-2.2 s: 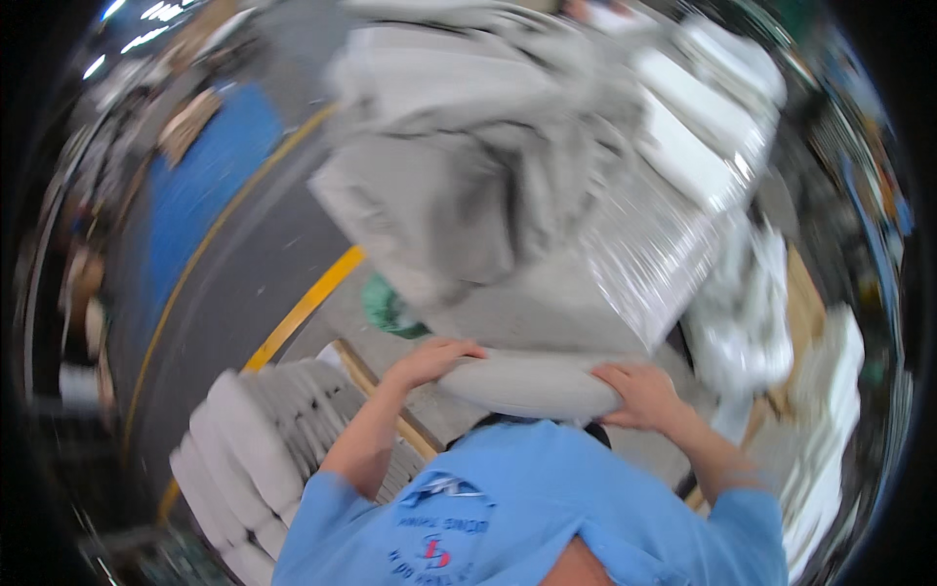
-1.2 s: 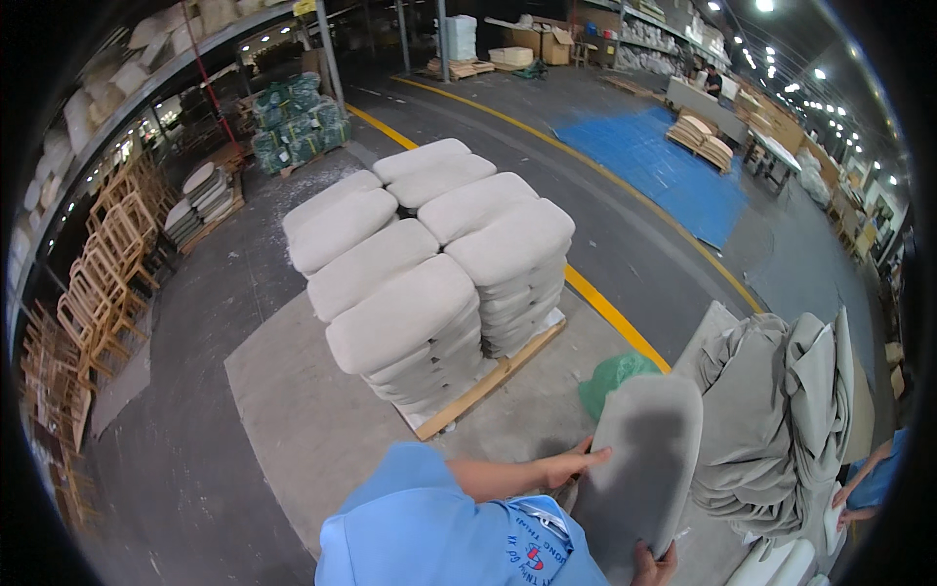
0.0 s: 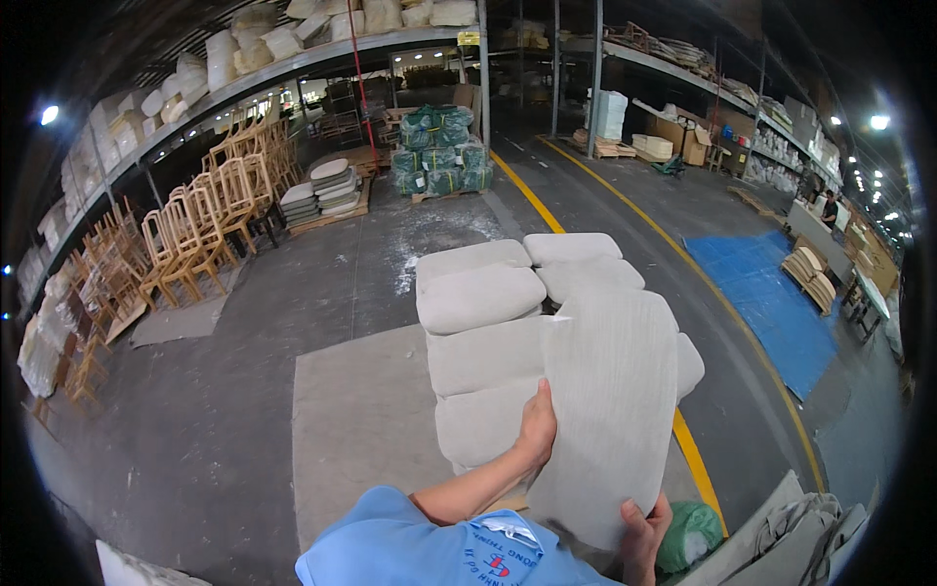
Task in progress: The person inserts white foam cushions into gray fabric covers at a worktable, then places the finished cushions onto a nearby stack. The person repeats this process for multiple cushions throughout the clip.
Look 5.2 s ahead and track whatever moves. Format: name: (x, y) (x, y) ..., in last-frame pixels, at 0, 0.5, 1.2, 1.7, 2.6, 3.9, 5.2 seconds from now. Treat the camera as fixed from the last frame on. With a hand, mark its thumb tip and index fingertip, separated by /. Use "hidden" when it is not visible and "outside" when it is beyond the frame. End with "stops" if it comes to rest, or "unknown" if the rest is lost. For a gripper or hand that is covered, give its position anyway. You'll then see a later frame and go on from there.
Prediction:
gray fabric-covered cushion: (608, 413) (582, 322) (687, 284) (663, 276) (607, 250) (617, 263) (617, 263)
left hand: (542, 380)/(566, 390) (510, 321)/(530, 320) (698, 297)/(675, 284) (657, 278)/(657, 268) (549, 477)/(546, 485) (534, 439)/(527, 447) outside
right hand: (627, 504)/(632, 482) (680, 422)/(669, 401) (726, 343)/(692, 345) (702, 317)/(684, 317) (625, 264)/(628, 270) (680, 431)/(686, 426) unknown

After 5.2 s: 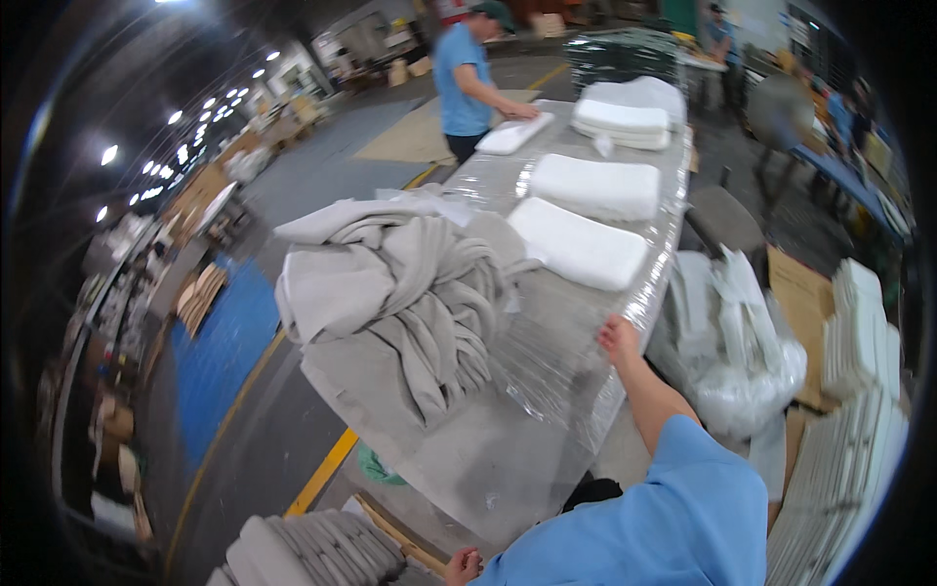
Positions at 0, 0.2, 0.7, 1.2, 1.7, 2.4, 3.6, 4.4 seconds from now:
white foam cushion: (577, 243) (569, 245) (573, 240) (520, 388) (475, 477) (499, 440) (474, 480) (478, 496)
gray fabric cover: (351, 220) (351, 220) (351, 220) (351, 220) (351, 220) (351, 220) (351, 220) (299, 182)
left hand: (477, 543)/(477, 541) (483, 540)/(481, 538) outside unknown
right hand: (610, 309)/(608, 313) (605, 269)/(603, 279) (618, 231)/(628, 227) (607, 340)/(580, 316) (464, 504)/(439, 499) (565, 348)/(560, 359) (498, 291)/(498, 284) (299, 129)/(299, 122)

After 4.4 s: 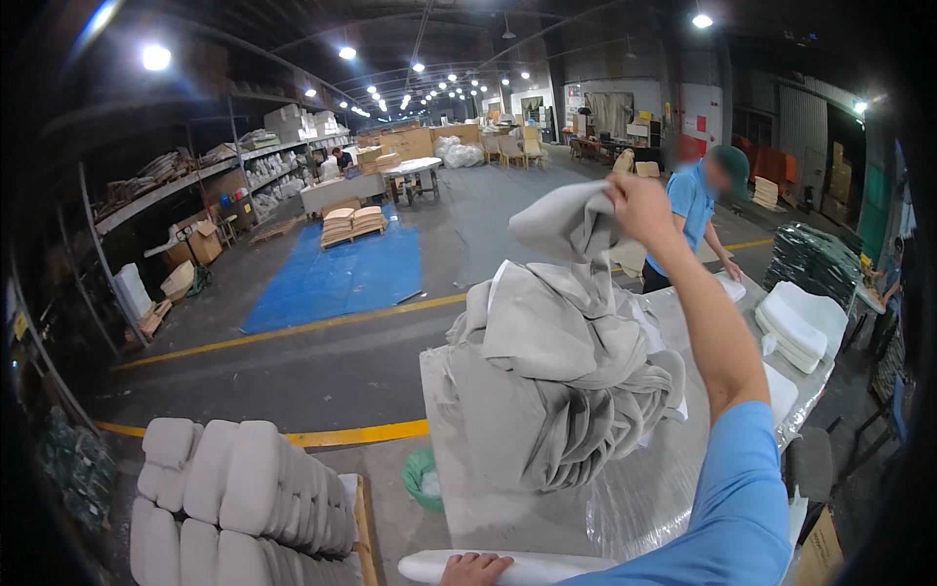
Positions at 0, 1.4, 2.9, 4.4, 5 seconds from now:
white foam cushion: (520, 568) (490, 573) stops
gray fabric cover: (574, 227) (527, 529) (524, 530) (590, 532) (602, 548)
left hand: (507, 585)/(506, 562) (504, 524)/(484, 480) (446, 489)/(459, 478) (559, 548)/(584, 528) (550, 554)/(584, 541)
right hand: (609, 188)/(609, 181) (529, 581)/(537, 501) (627, 540)/(620, 518) (667, 462)/(665, 455) (734, 452)/(733, 445)

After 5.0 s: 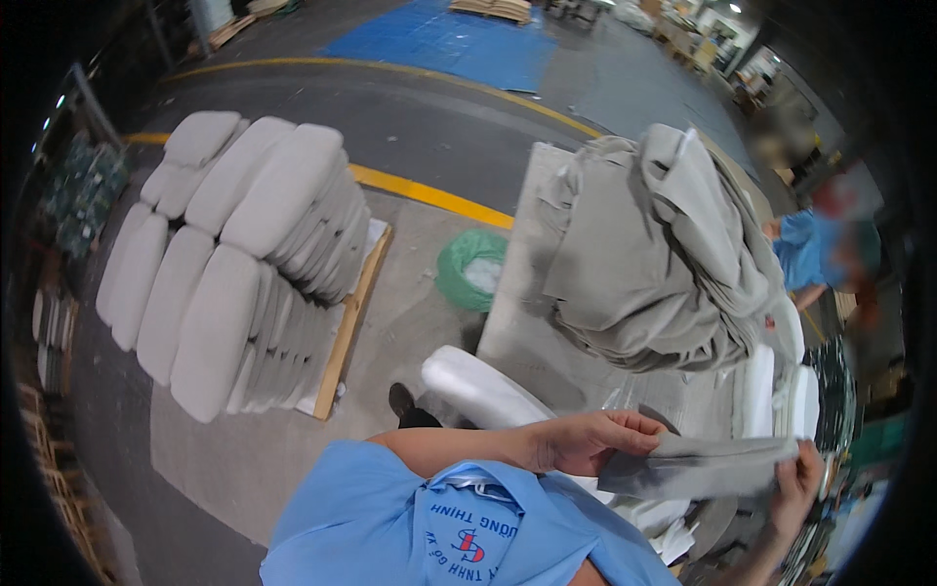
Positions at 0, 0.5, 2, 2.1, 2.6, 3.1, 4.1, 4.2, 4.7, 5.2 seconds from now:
gray fabric cover: (695, 467) (618, 431) (509, 384) (504, 387) (517, 411) (543, 406) (549, 393) (549, 412) (537, 415) (553, 445)
left hand: (651, 445)/(674, 448) (571, 393)/(580, 406) (419, 371)/(433, 377) (426, 367)/(437, 372) (449, 377)/(447, 346) (456, 371)/(463, 356) (457, 357)/(468, 340) (456, 365)/(469, 350) (459, 289)/(462, 284) (583, 463)/(610, 464)
right hand: (781, 460)/(781, 454) (590, 336)/(564, 352) (428, 353)/(442, 346) (429, 352)/(442, 345) (570, 390)/(550, 370) (653, 445)/(656, 439) (633, 485)/(649, 471) (613, 492)/(632, 480) (551, 473)/(547, 462) (555, 457)/(554, 433)

